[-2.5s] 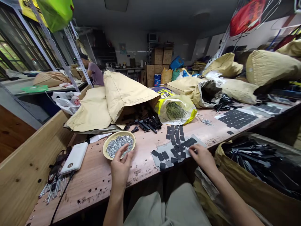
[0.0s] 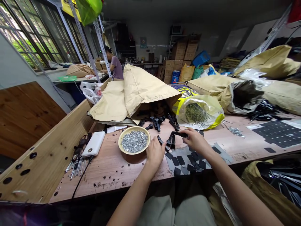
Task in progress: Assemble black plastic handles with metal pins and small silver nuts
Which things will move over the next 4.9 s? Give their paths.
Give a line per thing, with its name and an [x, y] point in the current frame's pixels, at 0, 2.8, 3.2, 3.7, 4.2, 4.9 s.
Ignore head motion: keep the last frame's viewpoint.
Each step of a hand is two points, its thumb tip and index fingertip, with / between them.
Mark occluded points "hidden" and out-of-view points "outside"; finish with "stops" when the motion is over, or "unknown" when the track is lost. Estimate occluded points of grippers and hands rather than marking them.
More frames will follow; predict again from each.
bunch of black plastic handles: [170, 141] [190, 131] [192, 132] [194, 133] [186, 145] [175, 133]
left hand: [165, 143]/[158, 142] [190, 133]/[183, 127] [194, 140]/[183, 130] [195, 137]/[187, 129] [191, 157]/[184, 141] [181, 141]/[176, 134]
right hand: [185, 138]/[179, 133] [189, 136]/[193, 127] [189, 135]/[198, 126] [196, 132]/[200, 127] [195, 147]/[189, 138] [194, 140]/[192, 135]

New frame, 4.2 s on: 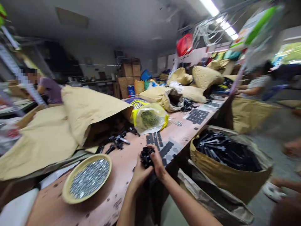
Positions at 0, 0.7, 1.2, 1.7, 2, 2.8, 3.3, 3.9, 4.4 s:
bunch of black plastic handles: [147, 157] [135, 150] [136, 154] stops
thin metal pins: hidden hidden hidden hidden [151, 129] [138, 144] [134, 141] [133, 143] [133, 144]
left hand: [154, 165]/[147, 153] [141, 155]/[136, 149] [138, 161]/[136, 151] [138, 160]/[135, 151] stops
right hand: [152, 155]/[148, 148] [154, 148]/[152, 144] [160, 134]/[161, 135] [156, 128]/[154, 131] [152, 132]/[152, 134] [137, 145]/[140, 145] [134, 138]/[136, 137] stops

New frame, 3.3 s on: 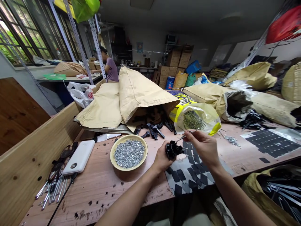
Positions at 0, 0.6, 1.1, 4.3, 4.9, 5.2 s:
bunch of black plastic handles: [174, 150] [173, 150] [172, 149] [171, 147] [172, 148] [169, 146]
left hand: [175, 158]/[173, 147] [175, 158]/[173, 146] [174, 157]/[171, 145] [173, 155]/[170, 144] [173, 155]/[170, 144] [171, 152]/[168, 141]

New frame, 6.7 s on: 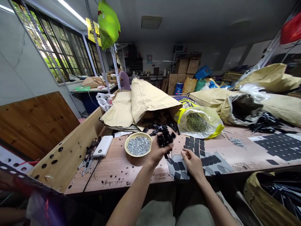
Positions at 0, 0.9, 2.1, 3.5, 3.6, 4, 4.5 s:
bunch of black plastic handles: [165, 136] [170, 139] [170, 145] stops
black plastic handle with pin: hidden hidden hidden [174, 164] [174, 163] [197, 164] [225, 166]
left hand: [173, 143]/[166, 135] [171, 148]/[169, 137] [141, 144]/[142, 144] [167, 159]/[161, 149] [168, 159]/[162, 149] [173, 164]/[164, 152] [141, 142]/[140, 140]
right hand: [184, 151]/[183, 150] [184, 154]/[183, 154] [158, 155]/[158, 157] [175, 168]/[171, 169] [175, 167]/[172, 167] [196, 164]/[194, 162] [216, 163]/[215, 165]

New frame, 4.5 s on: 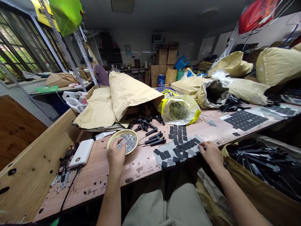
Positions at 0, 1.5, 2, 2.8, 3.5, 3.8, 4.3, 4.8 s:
black plastic handle with pin: [158, 143] [158, 143] [158, 143] [160, 156] [158, 156] [159, 156] [163, 160] [194, 151]
left hand: [124, 142]/[123, 139] [119, 143]/[121, 141] [136, 145]/[131, 138] [145, 152]/[141, 145] [148, 153]/[141, 142] [148, 153]/[140, 142] [155, 158]/[147, 144] [126, 146]/[125, 143]
right hand: [197, 146]/[196, 148] [190, 152]/[190, 154] [175, 155]/[173, 154] [155, 159]/[152, 158] [157, 161]/[153, 159] [156, 160]/[154, 159] [161, 161]/[158, 163] [190, 150]/[190, 152]

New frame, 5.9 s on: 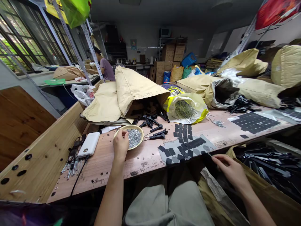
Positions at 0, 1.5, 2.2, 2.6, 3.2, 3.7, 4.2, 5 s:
black plastic handle with pin: [157, 137] [163, 152] [160, 153] [161, 152] [163, 153] [181, 149] [205, 147] hidden
left hand: [127, 133]/[128, 135] [150, 148]/[144, 140] [150, 149]/[144, 141] [151, 149]/[145, 141] [158, 149]/[149, 139] [153, 147]/[145, 135] [129, 135]/[128, 131] [130, 140]/[130, 142]
right hand: [214, 160]/[213, 160] [159, 153]/[156, 152] [158, 153]/[155, 152] [159, 154]/[155, 152] [162, 155]/[161, 153] [180, 147]/[177, 146] [201, 147]/[199, 148] [206, 154]/[205, 155]

